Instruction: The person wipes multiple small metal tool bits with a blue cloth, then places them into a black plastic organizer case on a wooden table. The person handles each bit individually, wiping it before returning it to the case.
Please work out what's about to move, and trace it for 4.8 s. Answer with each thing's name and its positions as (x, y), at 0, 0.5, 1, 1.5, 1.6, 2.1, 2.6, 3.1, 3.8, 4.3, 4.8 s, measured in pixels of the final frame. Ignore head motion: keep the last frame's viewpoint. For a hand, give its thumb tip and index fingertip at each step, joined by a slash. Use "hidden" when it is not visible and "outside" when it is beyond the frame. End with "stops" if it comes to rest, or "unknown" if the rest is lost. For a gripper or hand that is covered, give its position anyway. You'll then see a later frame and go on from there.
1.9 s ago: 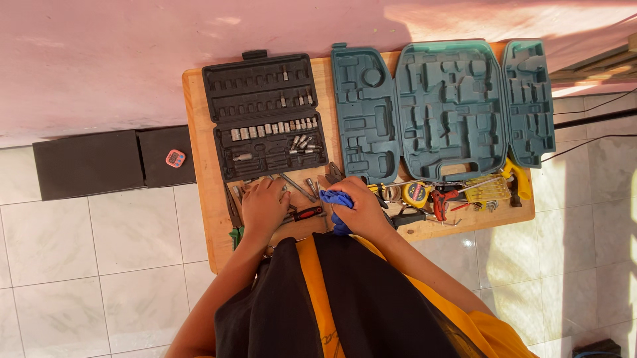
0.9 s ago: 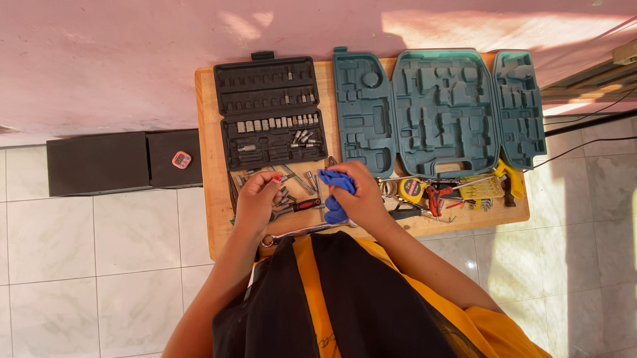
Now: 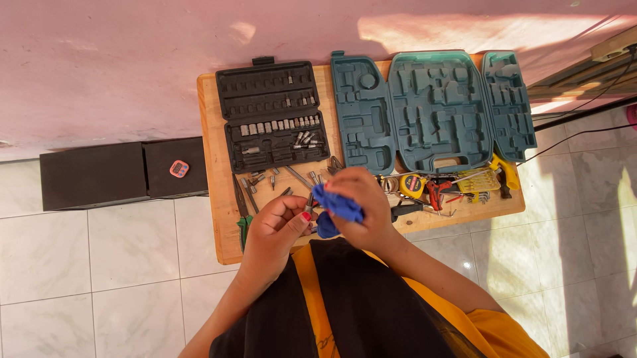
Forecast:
blue cloth: (336, 207) (326, 223) (337, 208) (325, 228) (324, 223) (344, 194) (336, 209) (321, 218) (300, 223) (315, 217) (336, 206)
small metal socket bit: (310, 206) (304, 223) (308, 220) (308, 217) (308, 216) (308, 213) (298, 201) hidden hidden hidden (310, 202)
left hand: (304, 215)/(310, 207) (312, 232)/(299, 219) (311, 231)/(298, 221) (300, 215)/(312, 215) (297, 213)/(312, 215) (297, 210)/(312, 220) (289, 202)/(303, 207) (300, 211)/(299, 204) (292, 214)/(302, 223) (309, 215)/(306, 221) (304, 201)/(308, 212)
right hand: (331, 208)/(328, 188) (323, 226)/(315, 208) (334, 204)/(333, 184) (320, 232)/(318, 214) (320, 226)/(316, 209) (343, 194)/(341, 172) (330, 204)/(323, 186) (308, 222)/(308, 203) (288, 244)/(290, 209) (301, 202)/(311, 207) (338, 204)/(335, 187)

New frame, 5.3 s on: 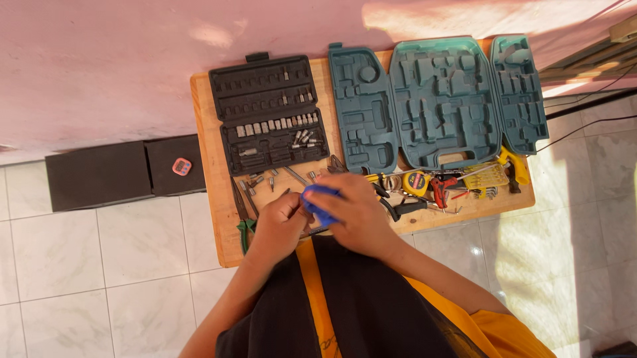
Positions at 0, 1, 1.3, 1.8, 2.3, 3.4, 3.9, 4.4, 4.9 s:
blue cloth: (318, 204) (358, 220) (361, 221) (352, 216) (352, 216) (348, 206) (360, 221) stops
small metal socket bit: (308, 192) (302, 180) (294, 144) hidden hidden hidden hidden hidden hidden
small metal socket bit: hidden hidden hidden hidden hidden (323, 196) (328, 206) (327, 218) (323, 219)
left hand: (306, 203)/(310, 209) (294, 182)/(294, 185) (293, 148)/(293, 148) (288, 187)/(286, 185) (288, 193)/(283, 186) (316, 196)/(322, 189) (316, 210)/(325, 205) (319, 219)/(328, 220) (311, 217)/(319, 214)
right hand: (323, 213)/(312, 195) (344, 200)/(346, 198) (353, 197)/(354, 195) (344, 195)/(344, 193) (341, 196)/(342, 194) (347, 202)/(350, 186) (349, 217)/(365, 200) (347, 222)/(361, 209) (351, 213)/(360, 203)

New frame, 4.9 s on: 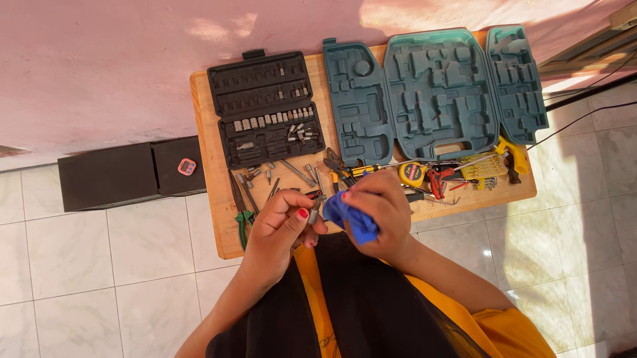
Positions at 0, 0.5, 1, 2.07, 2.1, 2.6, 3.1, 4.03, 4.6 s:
blue cloth: (350, 216) (350, 204) (343, 220) (318, 227) (319, 222) (334, 205) (321, 206) (327, 216) (316, 219)
small metal socket bit: (315, 212) (316, 220) (314, 225) hidden hidden (315, 208) hidden hidden hidden
left hand: (302, 210)/(311, 208) (302, 213)/(311, 214) (303, 214)/(313, 216) (302, 211)/(312, 211) (303, 212)/(313, 212) (301, 210)/(316, 212) (299, 206)/(317, 210) (304, 214)/(305, 210) (311, 220)/(318, 227)
right hand: (340, 205)/(345, 193) (344, 188)/(344, 169) (331, 216)/(331, 196) (317, 228)/(310, 216) (317, 227)/(309, 215) (329, 204)/(326, 188) (318, 207)/(312, 188) (311, 206)/(316, 200) (295, 225)/(307, 206)

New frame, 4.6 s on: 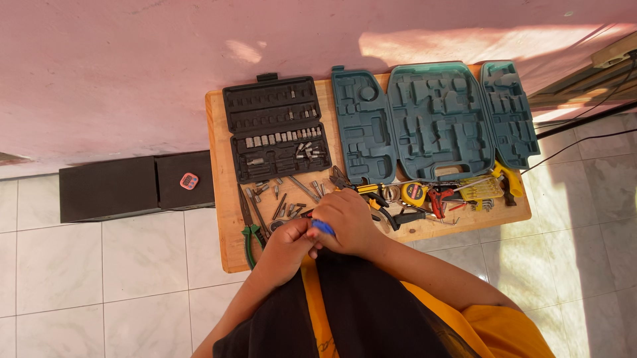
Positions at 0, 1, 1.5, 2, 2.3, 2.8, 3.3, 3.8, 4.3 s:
blue cloth: (323, 228) (336, 213) (322, 214) (341, 189) (348, 178) (342, 174) (339, 170) (319, 167) (314, 163)
small metal socket bit: hidden hidden hidden (292, 169) (288, 144) (282, 110) (261, 95) (244, 95) (244, 100)
left hand: (317, 230)/(323, 236) (312, 221)/(311, 222) (315, 210)/(320, 216) (289, 182)/(287, 180) (268, 147)/(267, 146) (279, 116)/(280, 111) (255, 99)/(254, 96) (238, 99)/(237, 96) (243, 109)/(239, 102)
right hand: (304, 234)/(314, 216) (331, 183)/(331, 186) (310, 193)/(317, 199) (349, 153)/(343, 165) (356, 145)/(350, 156) (344, 144)/(340, 155) (336, 143)/(334, 153) (309, 147)/(311, 148) (300, 143)/(302, 146)

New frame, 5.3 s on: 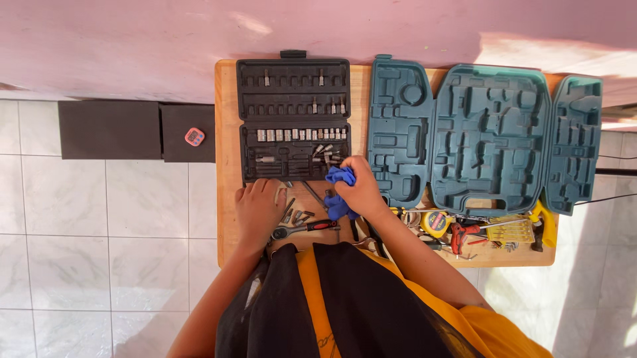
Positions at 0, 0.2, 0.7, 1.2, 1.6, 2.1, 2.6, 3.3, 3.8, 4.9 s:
blue cloth: (338, 192) (348, 205) (353, 235) (327, 264) (340, 322) (349, 343) (362, 337) (345, 286) (346, 298) (324, 290)
small metal socket bit: hidden hidden hidden (317, 245) (315, 294) (323, 319) (320, 313) (303, 293) hidden hidden
left hand: (282, 191)/(277, 186) (286, 197)/(277, 195) (281, 196)/(284, 183) (312, 241)/(313, 234) (313, 307)/(309, 291) (322, 330)/(312, 324) (319, 324)/(307, 317) (305, 301)/(289, 297) (300, 275)/(301, 282) (307, 264)/(318, 269)
right hand: (340, 179)/(342, 166) (348, 192)/(349, 183) (350, 217)/(352, 209) (328, 264)/(328, 246) (327, 301)/(329, 282) (342, 316)/(336, 297) (359, 325)/(371, 324) (330, 279)/(332, 277) (336, 289)/(336, 295) (312, 304)/(318, 273)

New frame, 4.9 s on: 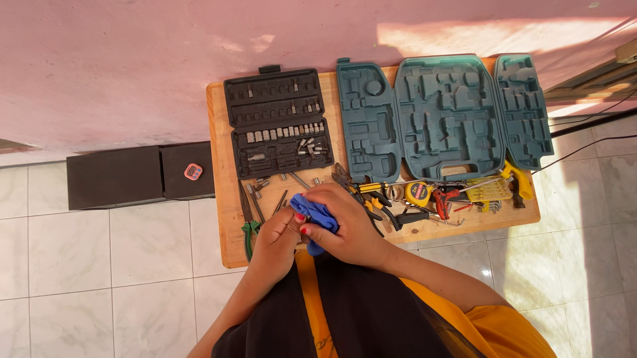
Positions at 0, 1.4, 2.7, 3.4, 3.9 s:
blue cloth: (315, 217) (309, 217) (340, 197) (362, 161) (350, 147)
small metal socket bit: hidden hidden hidden (301, 96) (310, 83)
left hand: (300, 216)/(311, 224) (295, 212)/(299, 216) (324, 192)/(328, 189) (292, 96)/(292, 100) (305, 83)/(302, 87)
right hand: (305, 232)/(307, 202) (303, 220)/(305, 207) (329, 201)/(335, 192) (353, 147)/(355, 146) (340, 137)/(343, 135)

